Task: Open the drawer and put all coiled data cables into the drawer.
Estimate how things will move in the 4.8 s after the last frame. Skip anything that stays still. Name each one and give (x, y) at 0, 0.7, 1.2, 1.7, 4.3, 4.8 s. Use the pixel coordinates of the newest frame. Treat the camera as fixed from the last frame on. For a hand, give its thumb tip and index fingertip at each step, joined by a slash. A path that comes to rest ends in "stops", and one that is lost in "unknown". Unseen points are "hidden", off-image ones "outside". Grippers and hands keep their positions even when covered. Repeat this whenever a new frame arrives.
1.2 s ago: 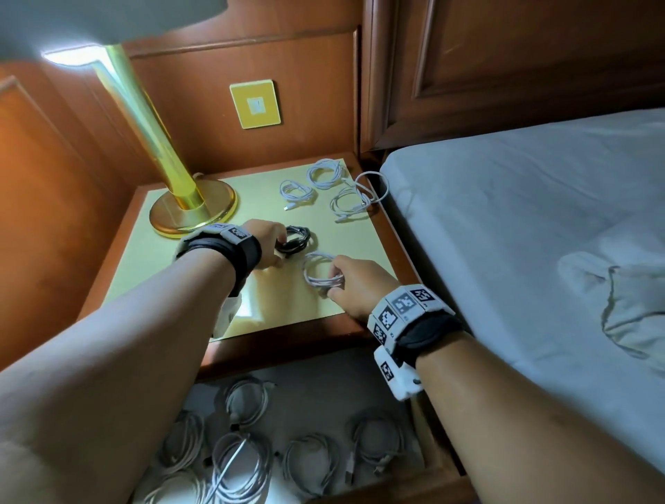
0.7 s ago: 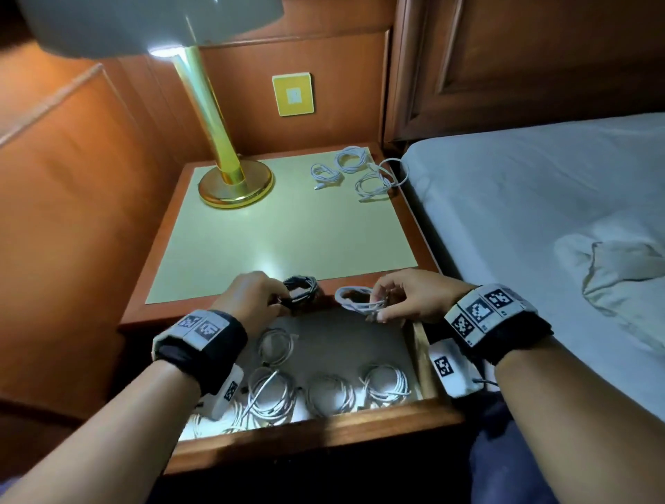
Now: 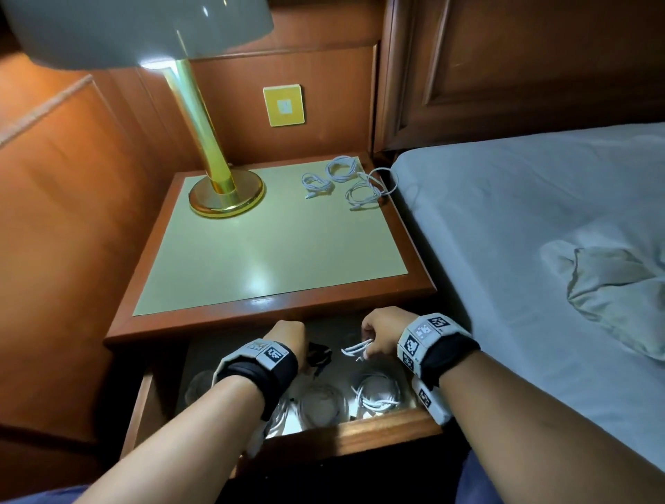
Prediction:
white coiled cable: (357, 348) (367, 360) (367, 360) (367, 360) (367, 360) hidden
small white coiled cable: (316, 185) (316, 185) (316, 185) (317, 203) hidden hidden
loosely coiled white cable: (369, 189) (369, 189) (369, 189) hidden hidden (337, 377)
round white coiled cable: (342, 168) (342, 168) (342, 168) (342, 168) (342, 168) (330, 249)
left hand: (300, 358)/(295, 352) (298, 277)/(293, 279) (330, 231)/(305, 178) (313, 220)/(307, 221) (255, 269)/(239, 252) (244, 293)/(236, 279)
right hand: (363, 358)/(365, 345) (372, 266)/(377, 266) unknown

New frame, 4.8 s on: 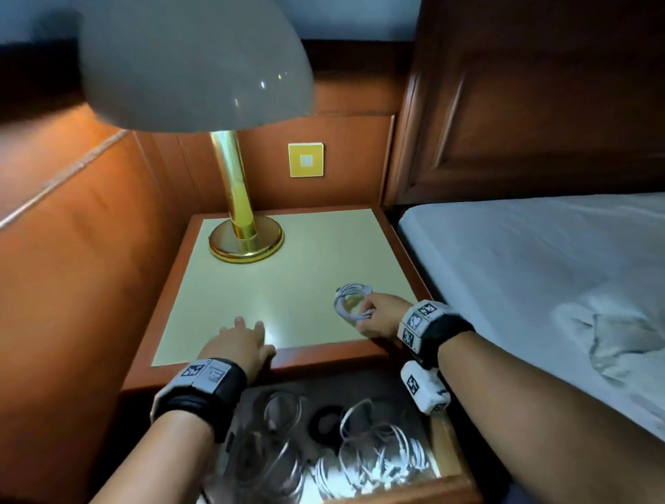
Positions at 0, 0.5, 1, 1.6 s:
round white coiled cable: (353, 302) (337, 456) (312, 479) hidden
wooden nightstand drawer: (332, 447) (332, 447) (309, 440) (307, 403)
left hand: (271, 347)/(260, 331) outside outside (251, 414)/(240, 338)
right hand: (359, 332)/(362, 327) (342, 499)/(345, 471) outside/(356, 501) (357, 401)/(353, 318)

